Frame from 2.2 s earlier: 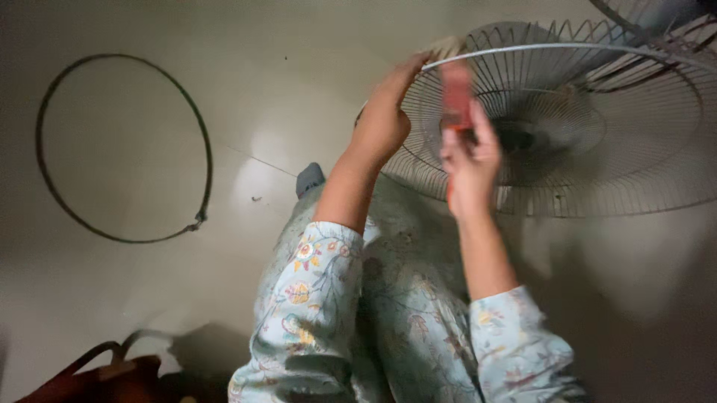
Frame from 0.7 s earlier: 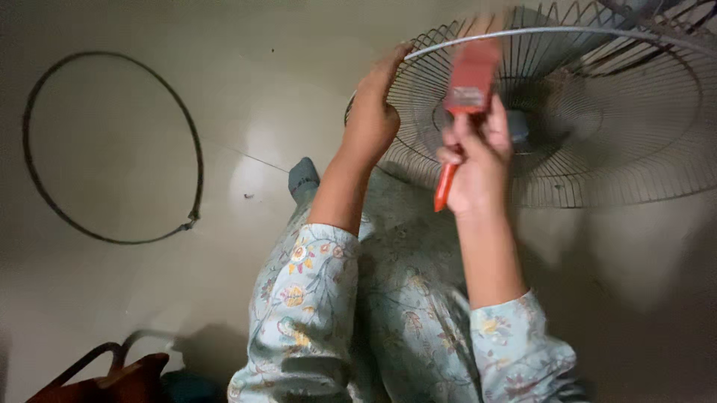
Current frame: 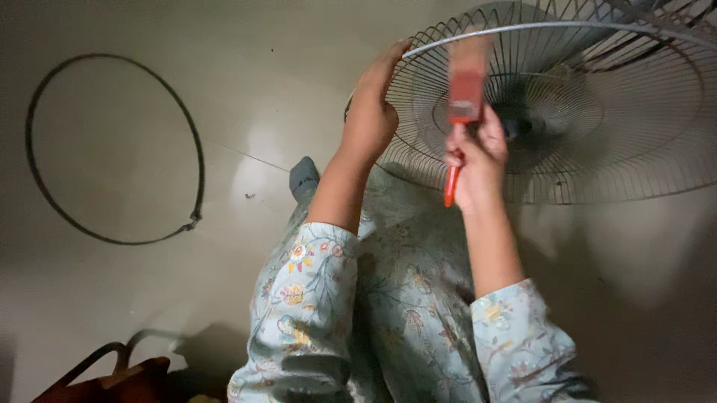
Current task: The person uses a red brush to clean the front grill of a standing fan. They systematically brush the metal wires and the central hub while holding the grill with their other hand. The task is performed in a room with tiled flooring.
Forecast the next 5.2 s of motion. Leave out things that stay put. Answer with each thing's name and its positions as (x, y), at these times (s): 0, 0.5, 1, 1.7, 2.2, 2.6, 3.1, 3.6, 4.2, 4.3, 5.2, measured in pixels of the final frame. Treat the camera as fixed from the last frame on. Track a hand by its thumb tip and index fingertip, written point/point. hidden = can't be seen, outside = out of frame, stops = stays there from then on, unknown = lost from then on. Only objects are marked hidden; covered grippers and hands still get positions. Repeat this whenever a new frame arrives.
red paint brush: (464, 114) (509, 137) (505, 139) (398, 117) (473, 104) (420, 134) (425, 124) (436, 115) (516, 167) (517, 182) (526, 147)
left hand: (378, 106)/(407, 44) (378, 106)/(404, 41) (372, 106)/(397, 42) (362, 120)/(368, 67) (365, 121)/(369, 65) (366, 121)/(366, 68) (364, 128)/(370, 71) (364, 128)/(366, 73) (363, 128)/(368, 69) (363, 126)/(367, 68) (359, 126)/(361, 67)
right hand: (460, 130)/(477, 102) (509, 136)/(516, 136) (495, 148)/(507, 135) (404, 130)/(410, 108) (470, 120)/(475, 95) (433, 156)/(428, 127) (436, 135)/(441, 104) (435, 129)/(437, 96) (514, 170)/(519, 158) (518, 168)/(519, 159) (525, 156)/(527, 148)

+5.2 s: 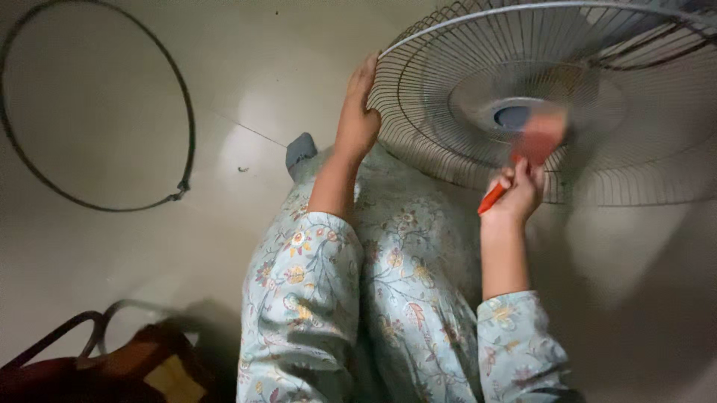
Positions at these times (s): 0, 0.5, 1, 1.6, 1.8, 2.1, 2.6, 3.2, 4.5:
red paint brush: (527, 154) (469, 89) (487, 152) (406, 131) (417, 122) (460, 110) (471, 147) (431, 118) (444, 117)
round wire fan grill: (525, 116) (530, 126) (525, 128) (525, 131) (531, 130) (540, 130) (541, 123) (547, 126) (552, 127)
left hand: (365, 116)/(375, 56) (371, 119)/(378, 61) (368, 121)/(379, 63) (375, 112)/(379, 72) (371, 116)/(377, 68) (372, 116)/(386, 63) (375, 118)/(387, 62) (382, 117)/(396, 66) (391, 115)/(404, 59)
right hand: (525, 163)/(527, 155) (467, 118)/(481, 89) (474, 160)/(488, 147) (406, 151)/(407, 118) (420, 142)/(421, 110) (459, 122)/(467, 91) (455, 149)/(480, 129) (435, 133)/(436, 103) (444, 142)/(447, 112)

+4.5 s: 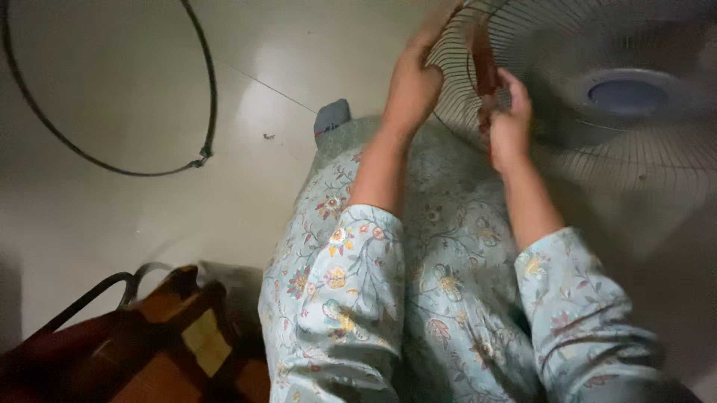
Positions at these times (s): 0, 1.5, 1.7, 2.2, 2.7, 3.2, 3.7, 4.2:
red paint brush: (486, 81) (449, 100) (538, 75) (462, 113) (614, 69) (496, 107) (584, 60) (579, 110)
round wire fan grill: (630, 95) (634, 85) (636, 87) (646, 93) (634, 96) (637, 99) (647, 98) (647, 92)
left hand: (430, 75)/(454, 5) (436, 71)/(450, 6) (438, 70)/(453, 2) (448, 69)/(462, 7) (437, 78)/(455, 11) stops
right hand: (483, 109)/(490, 75) (463, 99)/(461, 84) (521, 94)/(568, 76) (468, 117)/(466, 113) (568, 101)/(609, 77) (507, 113)/(500, 97) (556, 99)/(579, 59) (544, 142)/(569, 114)

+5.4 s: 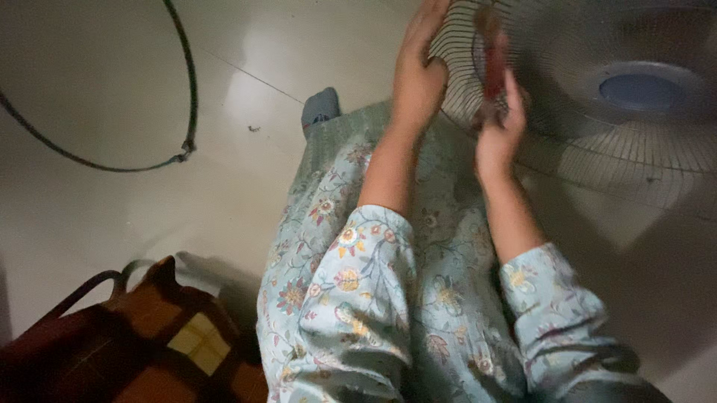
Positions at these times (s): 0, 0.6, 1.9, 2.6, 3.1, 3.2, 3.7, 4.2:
red paint brush: (493, 76) (481, 97) (440, 116) (530, 104) (466, 111) (491, 98) (578, 116) (470, 129)
round wire fan grill: (645, 90) (646, 85) (665, 92) (670, 85) (665, 93) (666, 93) (664, 81) (665, 86)
left hand: (430, 67)/(446, 1) (426, 63)/(443, 1) (438, 64)/(434, 0) (425, 54)/(416, 46) (424, 56)/(422, 47) (423, 57)/(421, 48) (411, 53)/(414, 46) (415, 50)/(414, 42)
right hand: (494, 98)/(514, 69) (477, 103)/(490, 81) (448, 132)/(442, 110) (511, 130)/(538, 106) (472, 129)/(465, 98) (498, 122)/(501, 92) (551, 143)/(585, 115) (475, 145)/(471, 127)

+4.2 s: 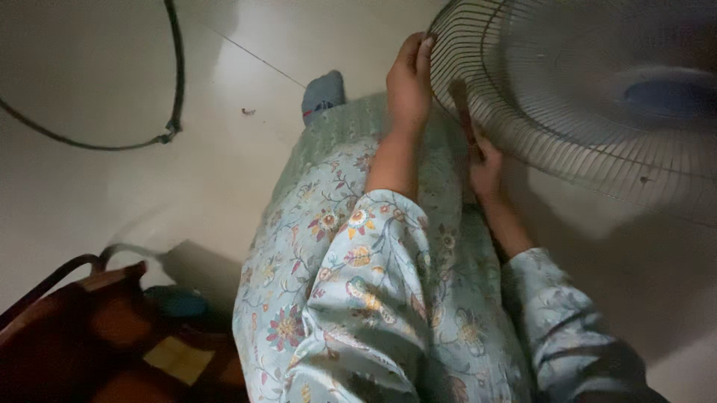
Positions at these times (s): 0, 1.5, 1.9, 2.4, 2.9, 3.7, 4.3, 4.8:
red paint brush: (468, 128) (536, 124) (456, 125) (506, 133) (452, 118) (528, 61) (562, 25) (531, 36)
round wire fan grill: (668, 98) (672, 104) (621, 113) (596, 112) (596, 120) (625, 61) (647, 54) (608, 21)
left hand: (427, 40)/(425, 32) (433, 49)/(429, 44) (428, 67)/(418, 50) (424, 66)/(412, 62) (421, 73)/(411, 64) (437, 18)/outside (446, 27)/outside (401, 31)/outside
right hand: (472, 144)/(470, 126) (515, 150)/(542, 131) (458, 163)/(460, 131) (491, 154)/(506, 135) (455, 139)/(463, 116) (534, 83)/(522, 67) (548, 51)/(556, 24) (491, 71)/(512, 59)

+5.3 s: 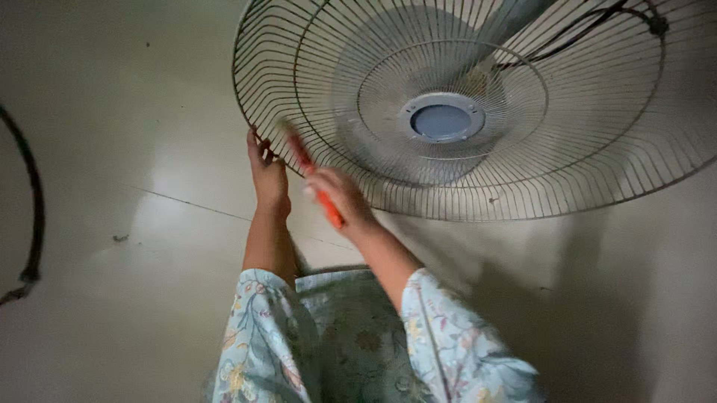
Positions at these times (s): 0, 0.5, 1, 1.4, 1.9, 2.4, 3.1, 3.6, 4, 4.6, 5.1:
red paint brush: (308, 170) (339, 154) (381, 165) (349, 162) (350, 174) (334, 197) (323, 225) (404, 213) (402, 210) (419, 211) (406, 219)
round wire fan grill: (441, 119) (446, 120) (446, 120) (442, 119) (451, 118) (464, 122) (405, 140) (434, 140) (424, 137) (428, 136) (430, 133)
left hand: (280, 161)/(251, 129) (281, 172)/(260, 130) (281, 164)/(260, 131) (286, 168)/(255, 131) (284, 156)/(275, 139) (283, 159)/(284, 142) (266, 194)/(210, 175) (362, 159)/(385, 129) (413, 156)/(433, 139) (424, 154)/(459, 139) (411, 153)/(453, 135)
right hand: (316, 188)/(317, 180) (326, 186)/(326, 178) (374, 188)/(376, 179) (337, 195)/(338, 185) (348, 199)/(350, 191) (338, 223)/(337, 218) (328, 245)/(322, 224) (404, 230)/(402, 219) (401, 229)/(399, 215) (422, 223)/(421, 218) (407, 232)/(406, 225)

